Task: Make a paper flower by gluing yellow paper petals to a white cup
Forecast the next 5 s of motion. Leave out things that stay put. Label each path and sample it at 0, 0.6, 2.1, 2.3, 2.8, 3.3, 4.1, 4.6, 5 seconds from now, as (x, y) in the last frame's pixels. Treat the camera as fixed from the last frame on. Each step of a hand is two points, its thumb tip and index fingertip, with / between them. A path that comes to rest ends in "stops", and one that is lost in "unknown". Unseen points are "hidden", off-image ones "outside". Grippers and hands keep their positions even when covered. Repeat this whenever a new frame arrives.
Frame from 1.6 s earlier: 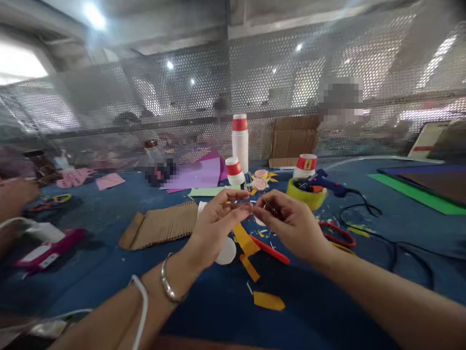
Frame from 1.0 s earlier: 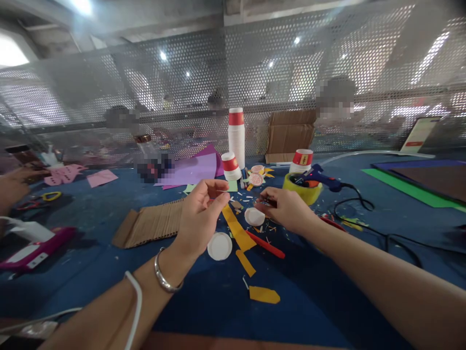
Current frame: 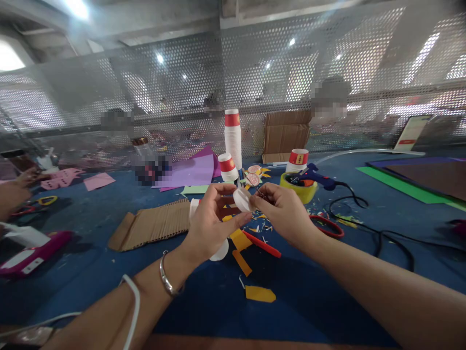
white paper cup bottom: (242, 200) (234, 196) (236, 197) (239, 199) (241, 203) (229, 193) (235, 194) stops
small metal thread snips: (261, 199) (255, 195) (256, 194) (256, 203) (251, 209) (252, 198) (249, 202) stops
left hand: (253, 217)/(237, 192) (232, 205)/(231, 187) (239, 214)/(232, 184) (241, 218)/(236, 186) (243, 221)/(240, 192) (222, 187)/(228, 179) (231, 194)/(237, 181) stops
right hand: (252, 198)/(256, 205) (244, 197)/(251, 209) (244, 202)/(253, 207) (241, 209)/(246, 213) (238, 220)/(249, 223) (245, 204)/(248, 205) (241, 211)/(246, 205) stops

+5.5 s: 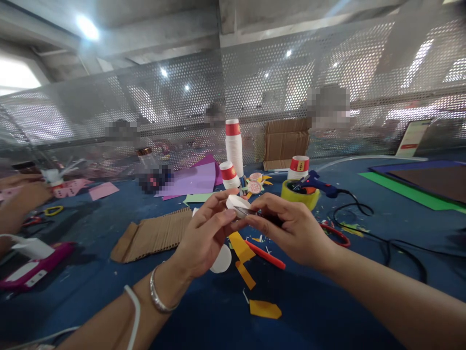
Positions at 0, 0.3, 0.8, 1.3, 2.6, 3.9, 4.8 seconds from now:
left hand: (237, 209)/(237, 191) (234, 208)/(232, 190) (245, 224)/(230, 193) (245, 221)/(230, 196) (244, 212)/(240, 195) (237, 212)/(238, 194) (239, 212)/(238, 194)

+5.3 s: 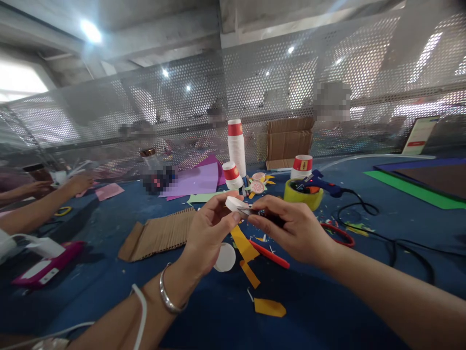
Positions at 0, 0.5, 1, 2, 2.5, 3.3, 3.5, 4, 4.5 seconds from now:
white paper cup bottom: (237, 205) (237, 206) (220, 201) (227, 206) (226, 201) (226, 202) (229, 201) (234, 205) (236, 202)
small metal thread snips: (254, 212) (255, 212) (266, 211) (264, 206) (265, 204) (261, 205) (261, 209) (253, 217) (259, 215)
left hand: (243, 213)/(238, 195) (245, 213)/(240, 197) (220, 200)/(221, 193) (223, 201)/(231, 188) (221, 194)/(229, 184) (229, 206)/(231, 188) (235, 211)/(232, 189) (241, 217)/(238, 194) (238, 218)/(243, 192)
right hand: (250, 219)/(249, 217) (249, 218)/(252, 218) (253, 215)/(262, 217) (253, 207)/(262, 211) (251, 204)/(258, 211) (248, 207)/(255, 214) (247, 211)/(251, 215) (245, 219)/(252, 225) (249, 217)/(259, 228)

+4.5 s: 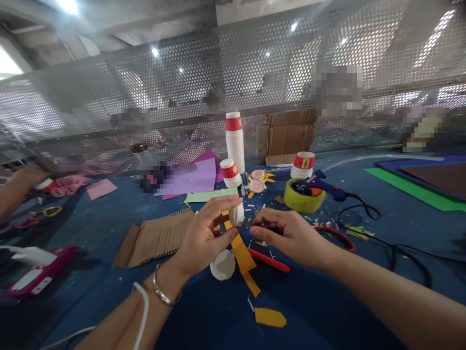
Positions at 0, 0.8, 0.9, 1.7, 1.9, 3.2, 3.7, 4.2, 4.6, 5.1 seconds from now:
white paper cup bottom: (237, 213) (234, 214) (235, 215) (238, 219) (238, 221) (239, 255) (241, 255) (242, 262) (245, 253) (239, 232)
small metal thread snips: (261, 226) (259, 227) (261, 225) (263, 225) (261, 224) (261, 237) (261, 237) (262, 236) (265, 230) (253, 225)
left hand: (239, 229)/(244, 202) (241, 232)/(240, 201) (242, 233)/(240, 202) (240, 234)/(250, 208) (241, 234)/(251, 208) (251, 253)/(247, 262) (247, 251)/(246, 258) (257, 262)/(248, 268) (258, 250)/(253, 255) (246, 231)/(251, 235)
right hand: (250, 228)/(261, 238) (250, 232)/(259, 241) (252, 229)/(260, 238) (253, 228)/(266, 242) (253, 229)/(271, 243) (248, 243)/(255, 252) (252, 244)/(256, 252) (250, 252)/(262, 256) (252, 240)/(266, 246) (251, 235)/(256, 235)

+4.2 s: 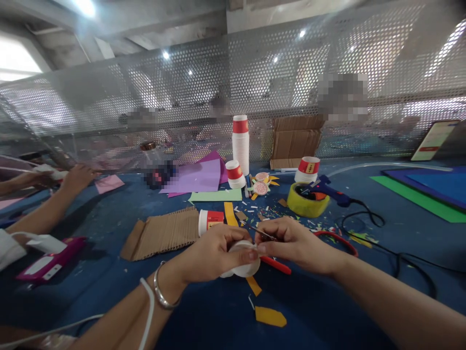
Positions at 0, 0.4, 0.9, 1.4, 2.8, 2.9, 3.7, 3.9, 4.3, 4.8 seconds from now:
white paper cup bottom: (245, 259) (248, 249) (243, 229) (246, 235) stops
small metal thread snips: (266, 234) (269, 228) (257, 224) (261, 231) (263, 232) (263, 232) (261, 230) (261, 228) (264, 230) (261, 224)
left hand: (259, 259)/(251, 265) (261, 248)/(256, 253) (251, 229)/(255, 233) (251, 240)/(258, 240) (252, 239)/(252, 247) (252, 238)/(253, 246) (253, 237)/(253, 243) (253, 234)/(252, 237) (253, 237)/(255, 241) (254, 233)/(250, 240)
right hand: (254, 249)/(265, 254) (256, 236)/(269, 244) (255, 233)/(259, 234) (256, 240)/(267, 242) (257, 240)/(272, 246) (257, 239)/(273, 246) (256, 238)/(275, 247) (257, 234)/(278, 245) (254, 236)/(263, 241) (258, 229)/(272, 238)

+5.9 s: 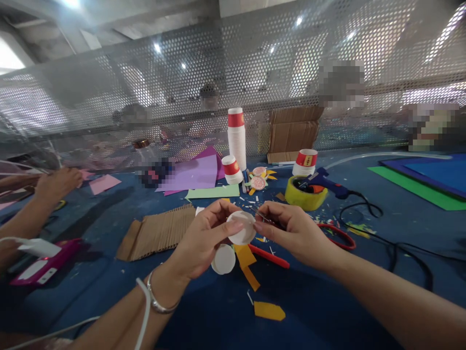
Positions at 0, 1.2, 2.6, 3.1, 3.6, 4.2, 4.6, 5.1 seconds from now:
white paper cup bottom: (241, 227) (250, 237) (231, 209) (233, 211) (236, 213) (236, 213) (236, 215) (238, 218)
small metal thread snips: (267, 219) (267, 219) (259, 220) (254, 229) (253, 229) (254, 229) (260, 225) (260, 225)
left hand: (247, 223)/(237, 215) (251, 263)/(254, 222) (235, 224)/(235, 197) (234, 226)/(240, 200) (234, 229)/(245, 203) (235, 230)/(241, 202) (236, 232)/(244, 206) (233, 233)/(247, 209)
right hand: (252, 223)/(260, 230) (257, 225)/(261, 227) (250, 224)/(256, 231) (247, 235)/(253, 238) (247, 233)/(261, 244) (248, 233)/(263, 245) (250, 228)/(268, 241) (250, 227)/(271, 240)

